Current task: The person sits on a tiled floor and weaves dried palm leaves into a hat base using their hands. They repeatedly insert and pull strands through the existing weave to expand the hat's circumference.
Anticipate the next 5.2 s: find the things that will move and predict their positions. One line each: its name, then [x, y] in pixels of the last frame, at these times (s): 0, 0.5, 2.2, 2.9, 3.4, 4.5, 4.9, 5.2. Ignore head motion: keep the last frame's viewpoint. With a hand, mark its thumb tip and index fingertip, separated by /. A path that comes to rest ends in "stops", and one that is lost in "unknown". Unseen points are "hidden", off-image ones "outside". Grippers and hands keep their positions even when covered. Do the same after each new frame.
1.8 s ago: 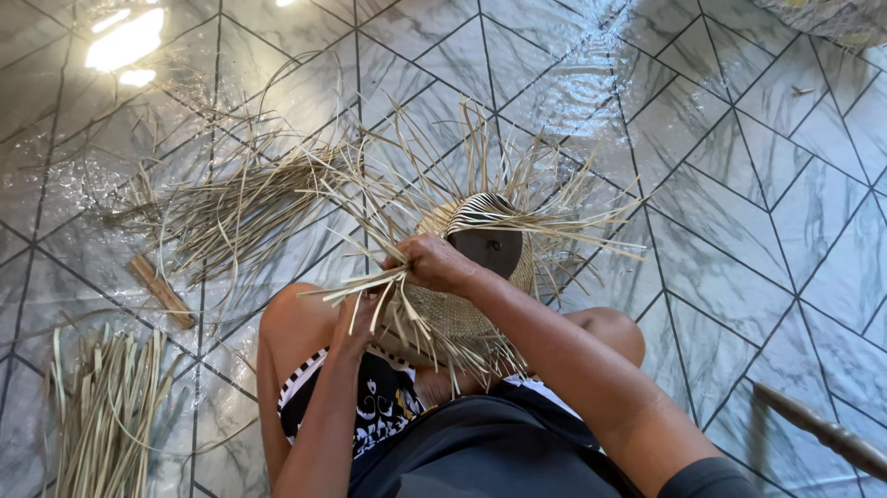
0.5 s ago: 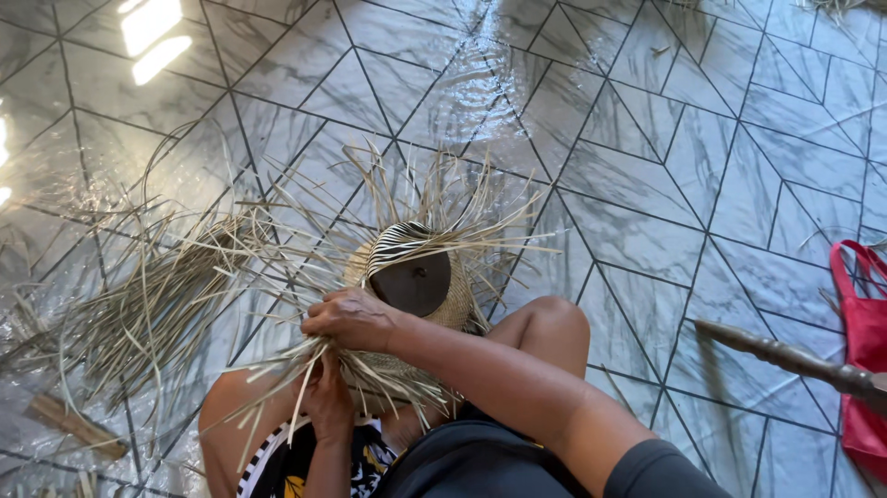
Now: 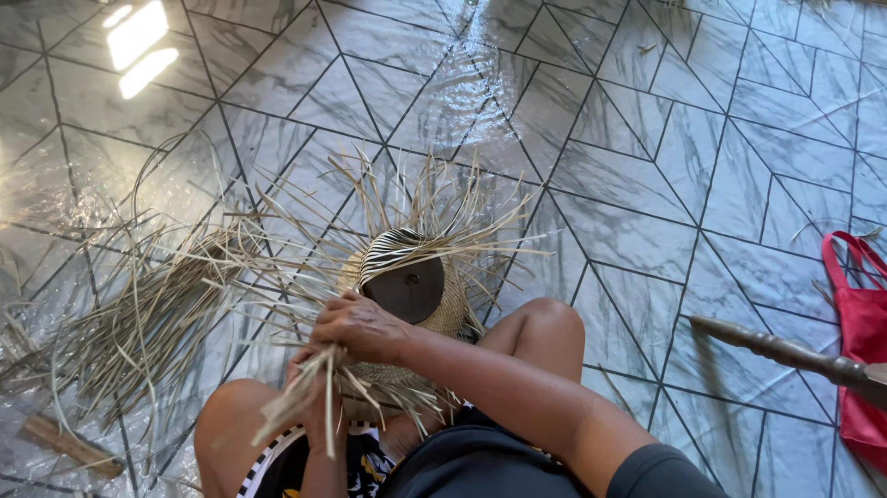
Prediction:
left hand: [324, 358]/[315, 351] [324, 364]/[323, 345] [330, 366]/[329, 351] [327, 342]/[331, 341] [317, 353]/[311, 339] [333, 339]/[341, 339] [327, 332]/[335, 331] [329, 329]/[335, 330]
right hand: [316, 358]/[318, 351] [317, 349]/[312, 343] [310, 345]/[309, 337] [319, 337]/[324, 333] [315, 339]/[319, 335] [318, 325]/[329, 306] [307, 327]/[323, 309] [296, 334]/[324, 315]

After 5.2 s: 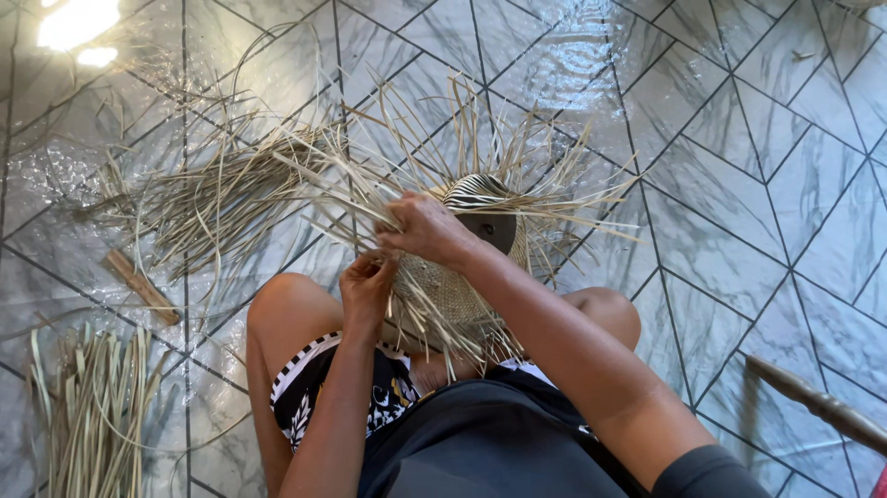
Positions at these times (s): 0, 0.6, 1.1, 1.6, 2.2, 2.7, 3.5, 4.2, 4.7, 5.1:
left hand: [396, 254]/[400, 256] [401, 250]/[406, 266] [398, 247]/[407, 257] [403, 239]/[401, 274] [399, 234]/[399, 269] [413, 237]/[411, 268] [403, 240]/[405, 254] [412, 237]/[414, 258] stops
right hand: [372, 247]/[400, 238] [411, 273]/[408, 263] [382, 247]/[404, 231] [415, 271]/[408, 264] [398, 246]/[413, 235] [416, 255]/[410, 254] [409, 264]/[412, 256] [388, 226]/[392, 218] [418, 260]/[417, 252] [400, 223]/[401, 216]

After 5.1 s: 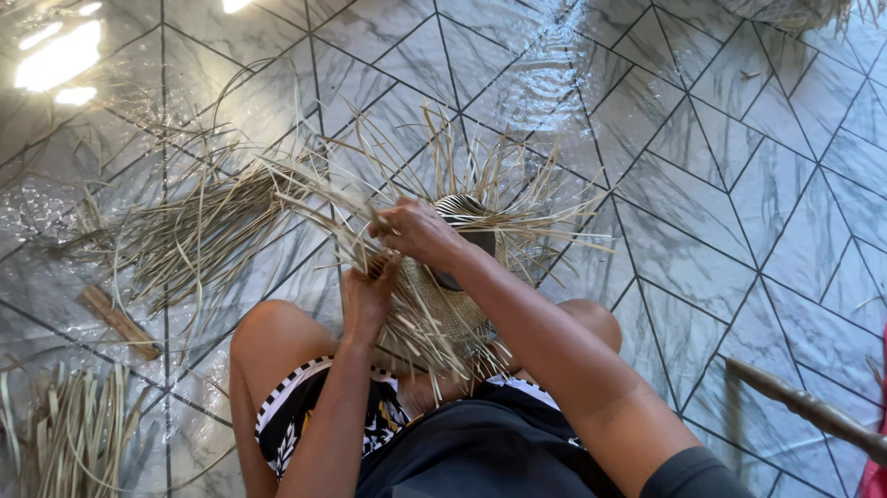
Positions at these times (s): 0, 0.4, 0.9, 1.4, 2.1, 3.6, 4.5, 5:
left hand: [395, 256]/[397, 276] [388, 253]/[389, 272] [399, 259]/[395, 268] [388, 255]/[391, 263] [400, 257]/[399, 274] [403, 252]/[401, 262] [409, 251]/[402, 254] [404, 249]/[399, 245]
right hand: [380, 245]/[381, 239] [390, 264]/[396, 244] [411, 259]/[404, 260] [389, 246]/[401, 238] [395, 239]/[399, 234] [397, 231]/[407, 226] [431, 270]/[437, 259] [423, 272]/[437, 270]

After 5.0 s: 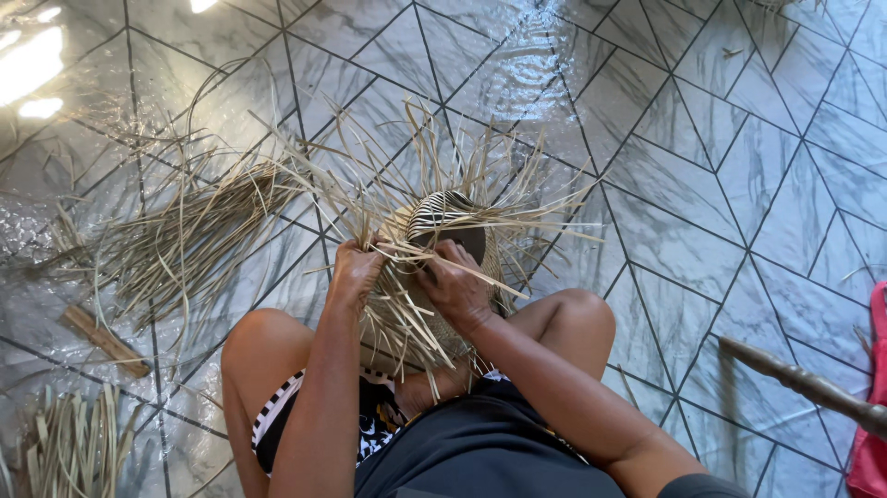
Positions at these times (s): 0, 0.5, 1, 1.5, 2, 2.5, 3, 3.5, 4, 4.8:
left hand: [395, 246]/[389, 242] [400, 247]/[390, 246] [396, 246]/[387, 244] [402, 249]/[393, 254] [402, 242]/[394, 249] [400, 242]/[392, 247] [396, 238]/[391, 252] [402, 242]/[393, 248] [393, 247]/[387, 256] [414, 236]/[394, 251]
right hand: [415, 269]/[428, 267] [408, 268]/[422, 255] [446, 314]/[457, 305] [409, 235]/[419, 265] [394, 154]/[382, 167] [400, 228]/[398, 223] [396, 223]/[396, 221] [411, 249]/[424, 253] [375, 199]/[381, 205] [425, 278]/[421, 283]

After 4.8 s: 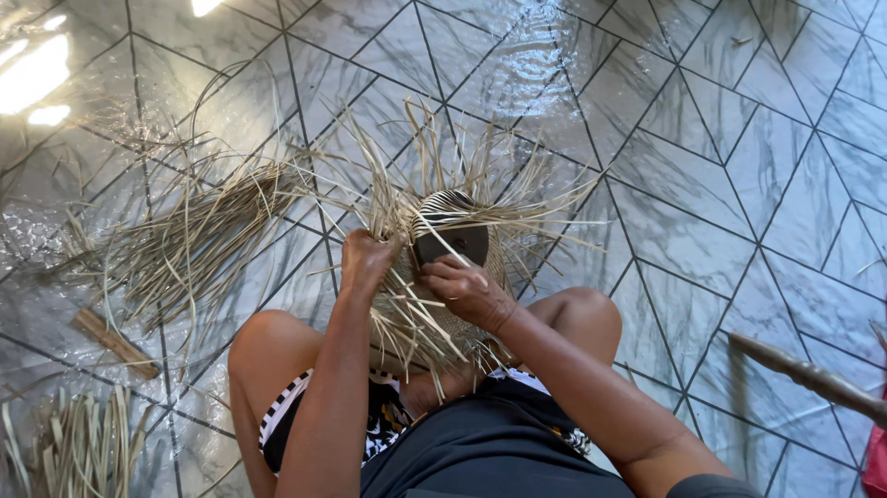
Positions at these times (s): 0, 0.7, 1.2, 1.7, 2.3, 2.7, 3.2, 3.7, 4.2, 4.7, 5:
left hand: [415, 238]/[395, 253] [410, 239]/[394, 252] [393, 238]/[388, 247] [388, 227]/[382, 235] [376, 217]/[369, 227] [373, 222]/[364, 227] [369, 252]/[374, 260] [381, 243]/[372, 252] [376, 252]/[377, 261] [388, 246]/[382, 258] [383, 245]/[378, 260]
right hand: [426, 279]/[422, 285] [443, 239]/[445, 234] [382, 175]/[376, 159] [424, 263]/[406, 233] [389, 281]/[367, 257] [385, 322]/[369, 315] [338, 288]/[355, 280] [452, 254]/[449, 249] [404, 271]/[390, 269] [401, 274]/[392, 275] [431, 266]/[415, 253]

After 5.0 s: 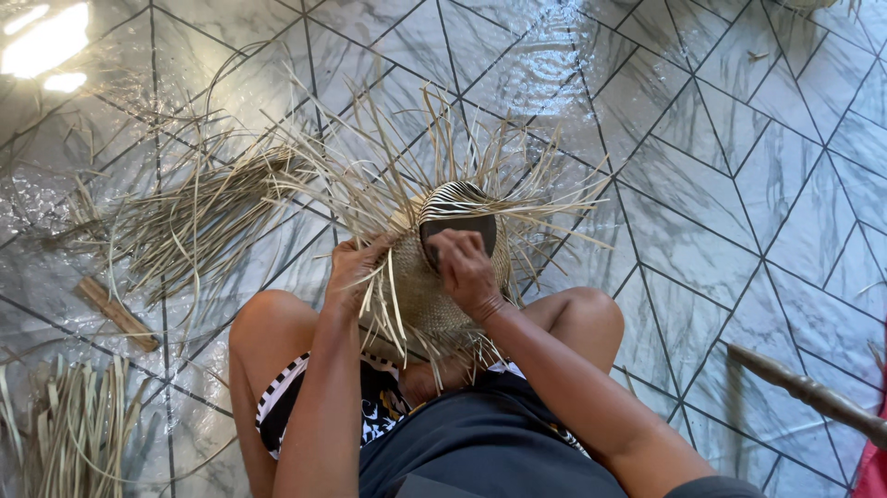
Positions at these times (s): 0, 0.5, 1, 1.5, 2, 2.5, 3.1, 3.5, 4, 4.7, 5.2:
left hand: [393, 230]/[386, 245] [405, 237]/[392, 244] [404, 234]/[391, 242] [405, 236]/[392, 240] [403, 237]/[392, 240] [387, 241]/[377, 251] [435, 284]/[398, 274] [428, 286]/[407, 279] [441, 294]/[416, 284] [415, 232]/[400, 255] [421, 227]/[415, 241]
right hand: [440, 254]/[425, 240] [426, 228]/[408, 220] [430, 227]/[412, 209] [422, 232]/[411, 218] [420, 259]/[398, 231] [409, 300]/[391, 298] [442, 351]/[430, 323] [471, 236]/[473, 240] [468, 224]/[483, 228] [386, 182]/[385, 185] [427, 199]/[425, 196]

